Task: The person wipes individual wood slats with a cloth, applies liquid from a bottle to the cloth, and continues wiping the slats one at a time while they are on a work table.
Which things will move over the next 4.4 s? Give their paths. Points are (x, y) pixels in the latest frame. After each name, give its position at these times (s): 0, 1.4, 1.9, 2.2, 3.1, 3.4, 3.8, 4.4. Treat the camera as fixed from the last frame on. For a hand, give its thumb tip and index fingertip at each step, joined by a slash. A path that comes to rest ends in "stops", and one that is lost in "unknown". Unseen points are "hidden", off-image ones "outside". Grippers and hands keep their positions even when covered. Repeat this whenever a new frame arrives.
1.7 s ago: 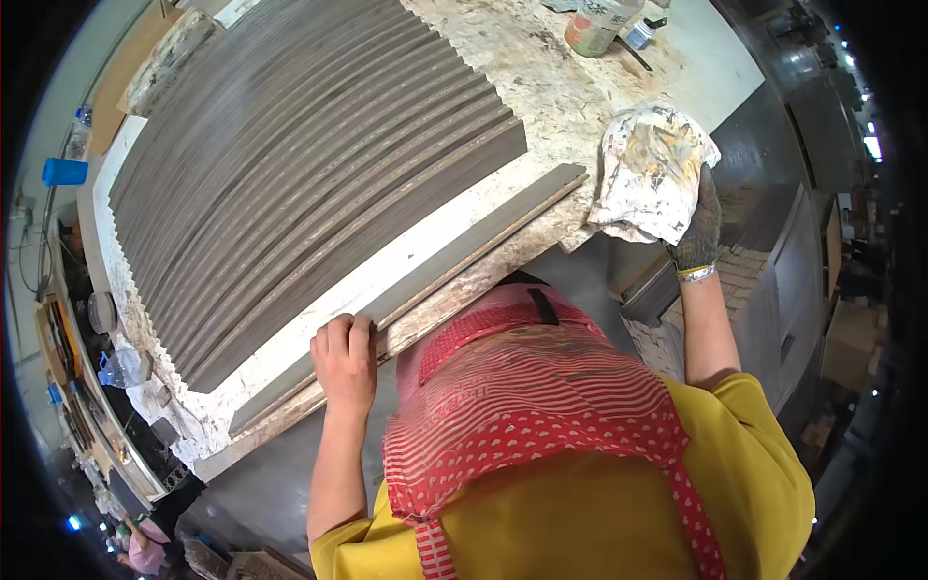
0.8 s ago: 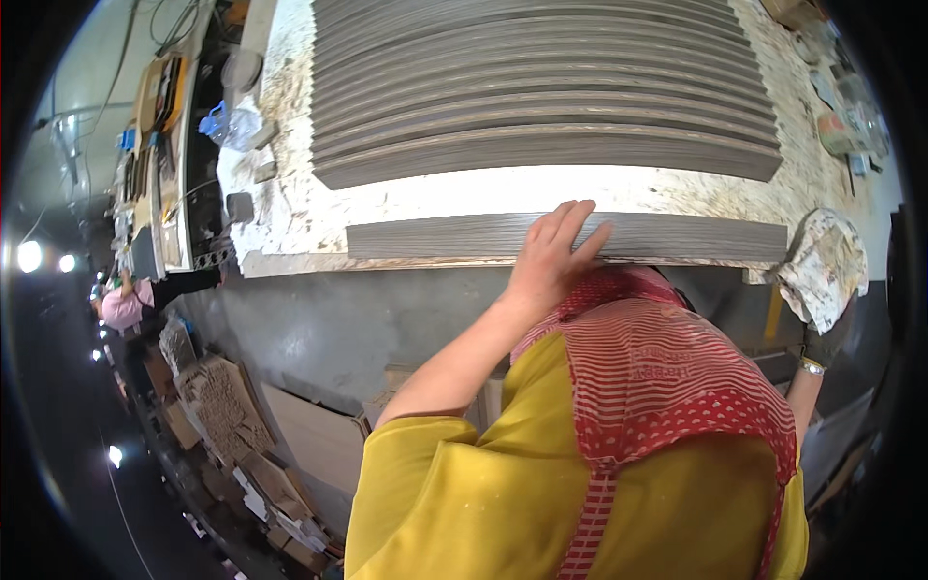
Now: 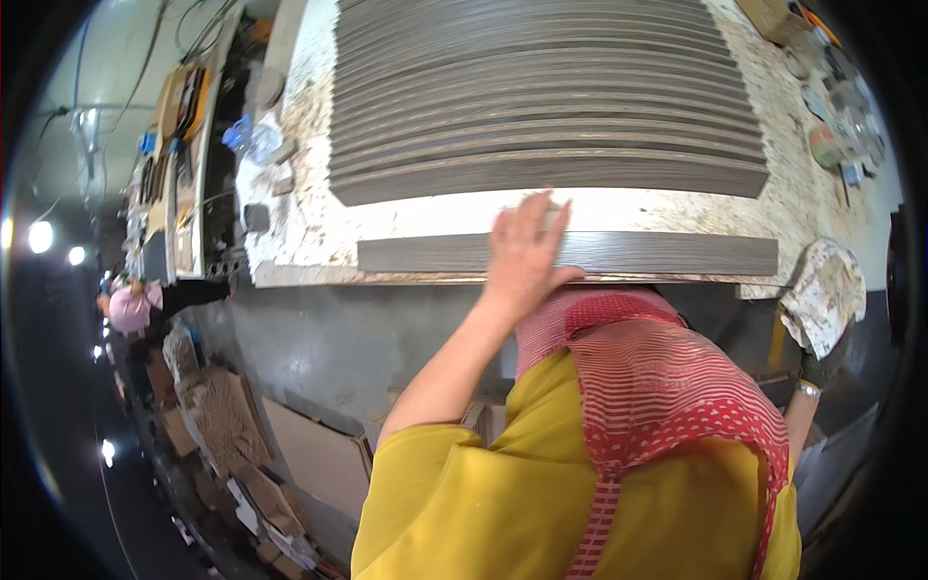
stained white cloth: (824, 296) (805, 324) (826, 285) (814, 287) (814, 233) (795, 207) (739, 184) (709, 198)
grey wood slat: (580, 252) (597, 221) (591, 191) (586, 168) (579, 166) stops
grey wood slat: hidden (615, 246) (615, 246) (615, 246) (621, 205) (627, 201) (605, 201) (532, 207)
left hand: (577, 278)/(568, 205) (519, 237)/(532, 196) (508, 195)/(524, 170) (496, 157)/(509, 139) (529, 236)/(529, 184) (526, 235)/(522, 185) (530, 233)/(527, 184) (432, 239)/(424, 187)
right hand: (843, 317)/(834, 296) (839, 352)/(829, 325) (856, 316)/(849, 285) (844, 313)/(837, 284) (810, 254)/(824, 232) (779, 216)/(781, 197) (734, 189)/(747, 180) (676, 225)/(678, 196)

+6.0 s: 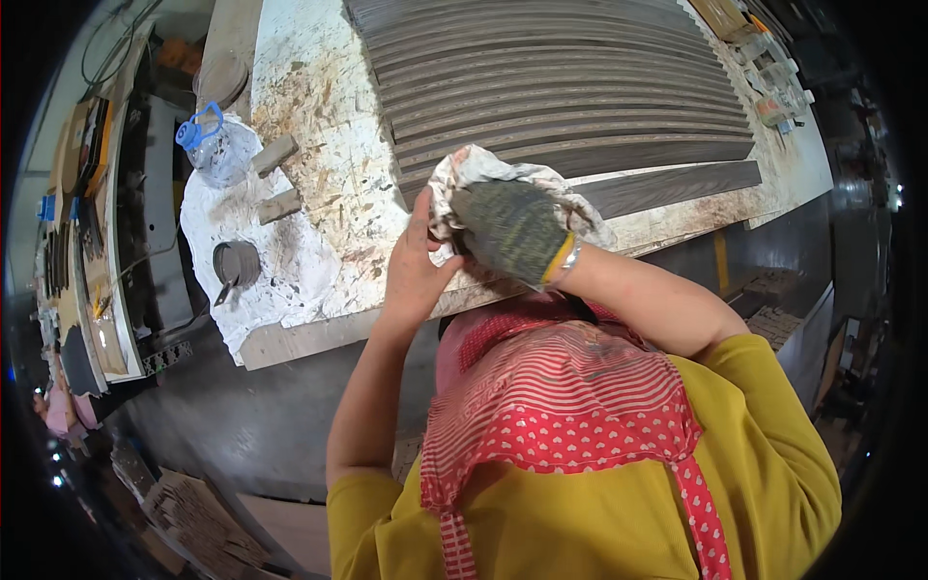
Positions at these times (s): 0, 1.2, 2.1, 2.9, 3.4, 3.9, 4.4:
stained white cloth: (500, 188) (615, 184) (785, 176) hidden hidden hidden (779, 156)
grey wood slat: (626, 196) (628, 190) (604, 171) (669, 148) hidden hidden hidden
batch of grey wood slats: (558, 75) (558, 75) (558, 75) (542, 61) (502, 96) (512, 110) (556, 143)
left hand: (468, 264)/(425, 191) (463, 265)/(449, 221) (402, 241)/(375, 208) (605, 85)/(601, 81) (618, 238)/(609, 234) (588, 221)/(585, 225) (560, 257)/(554, 261)
right hand: (479, 236)/(481, 221) (575, 225)/(576, 198) (779, 157)/(764, 145) (694, 26)/(693, 9) outside (594, 1)/(601, 6) (679, 79)/(688, 90)

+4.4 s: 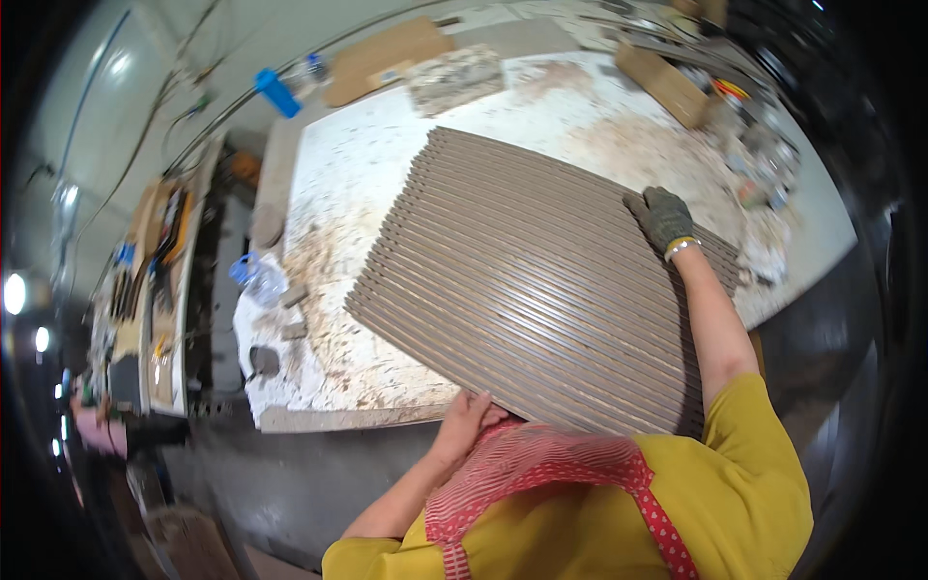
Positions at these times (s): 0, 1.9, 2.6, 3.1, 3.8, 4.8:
batch of grey wood slats: (536, 283) (517, 266) (512, 216) (492, 238) (499, 245) (500, 227)
left hand: (487, 392)/(491, 394) (491, 163)/(464, 167) (515, 115)/(496, 110) (305, 162)/(310, 173) (390, 133)/(376, 131) (356, 200)/(342, 185)
right hand: (627, 201)/(648, 208) (602, 364)/(591, 355) (549, 280)/(528, 295) (554, 91)/(561, 75) (553, 97)/(547, 88) (613, 113)/(624, 114)

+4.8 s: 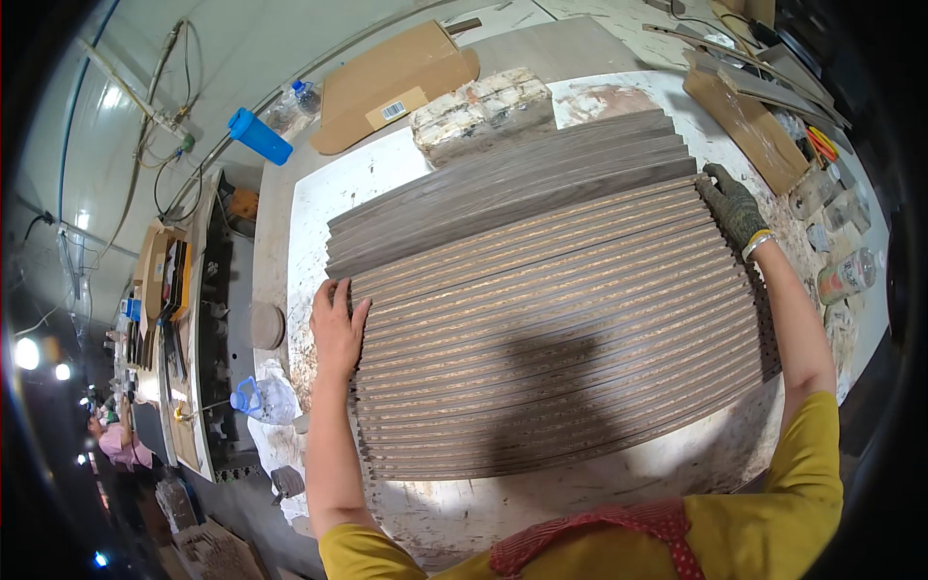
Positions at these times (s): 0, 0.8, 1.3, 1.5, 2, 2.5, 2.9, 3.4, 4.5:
batch of grey wood slats: (544, 297) (539, 303) (537, 306) (541, 308) (560, 300) (567, 299) (562, 310) (570, 321) (555, 307)
left hand: (364, 305)/(343, 282) (371, 291)/(343, 278) (312, 297)/(285, 289) (314, 353)/(309, 345) (341, 382)/(336, 372) (349, 378)/(331, 367) (346, 368)/(324, 356) (317, 442)/(324, 426) (374, 444)/(366, 429)
right hand: (702, 180)/(709, 173) (703, 179)/(709, 161) (733, 182)/(732, 168) (767, 227)/(758, 224) (737, 267)/(741, 242) (741, 276)/(734, 252) (738, 260)/(739, 247) (792, 346)/(790, 326) (772, 328)/(773, 308)

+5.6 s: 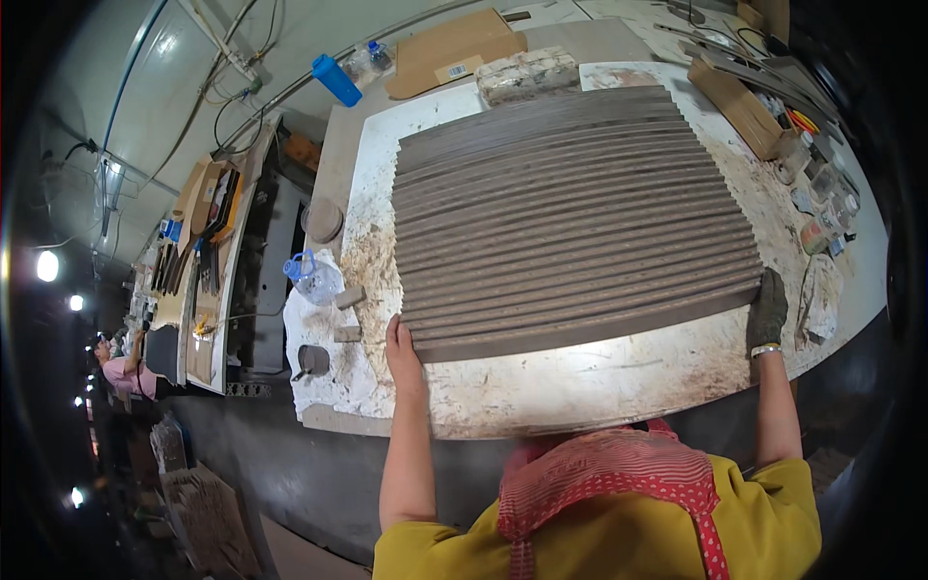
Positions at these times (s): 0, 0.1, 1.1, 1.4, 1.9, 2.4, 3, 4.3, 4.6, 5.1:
stained white cloth: (821, 299) (821, 299) (821, 299) (821, 299) (821, 299) (820, 298) (764, 362) (753, 351) (555, 364) (482, 371)
grey wood slat: hidden hidden hidden hidden hidden (605, 338) (604, 353) (586, 365) (547, 402) (547, 402)
left hand: (401, 326)/(399, 315) (383, 306)/(374, 293) (499, 139)/(485, 140) (493, 141)/(476, 135) (520, 314)/(515, 257) (547, 393)/(537, 354) (536, 393)/(530, 356) (574, 385)/(564, 344) (552, 360)/(541, 310) (440, 393)/(424, 346)
right hand: (764, 293)/(767, 268) (770, 300)/(778, 278) (578, 353)/(578, 349) (569, 343)/(570, 344) (789, 304)/(804, 282) (825, 287)/(832, 279) (766, 333)/(783, 311) (773, 293)/(775, 275) (581, 314)/(575, 290) (498, 336)/(483, 304)

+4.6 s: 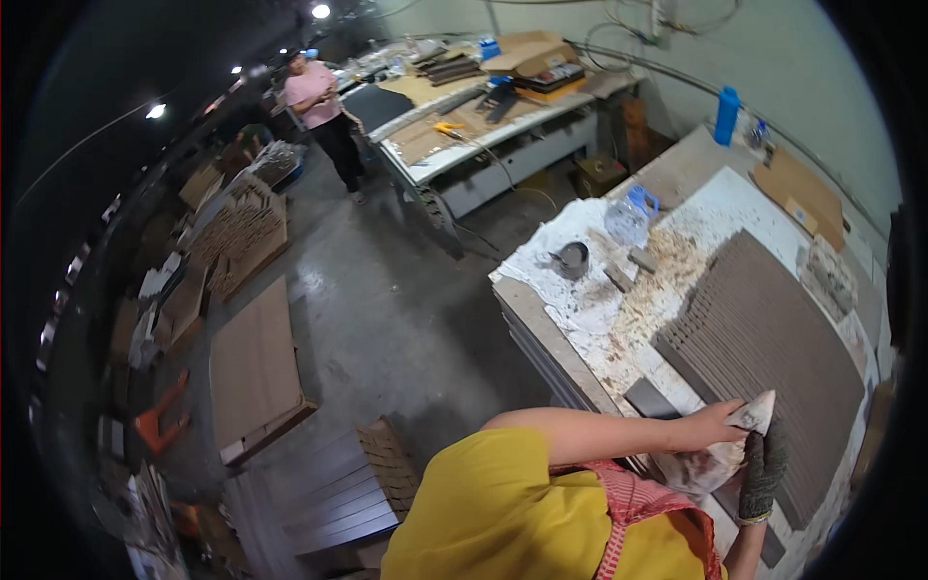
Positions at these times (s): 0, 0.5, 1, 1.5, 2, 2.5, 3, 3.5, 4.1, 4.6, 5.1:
stained white cloth: (718, 449) (708, 406) (723, 446) (754, 449) (756, 472) (739, 432) (762, 432) (789, 460) (774, 525) (752, 569) hidden
left hand: (744, 442)/(756, 410) (721, 392)/(715, 354) (722, 447)/(734, 422) (762, 394)/(773, 373) (793, 434)/(785, 420) (790, 342)/(787, 359) (832, 443)/(830, 417) (754, 414)/(756, 413) (812, 440)/(815, 428) (798, 552)/(774, 579) unknown
right hand: (759, 437)/(768, 421) (740, 397)/(745, 370) (753, 434)/(764, 402) (784, 455)/(788, 438) (811, 476)/(813, 460) (780, 468)/(781, 452) (808, 492)/(798, 483) (820, 490)/(815, 455) unknown

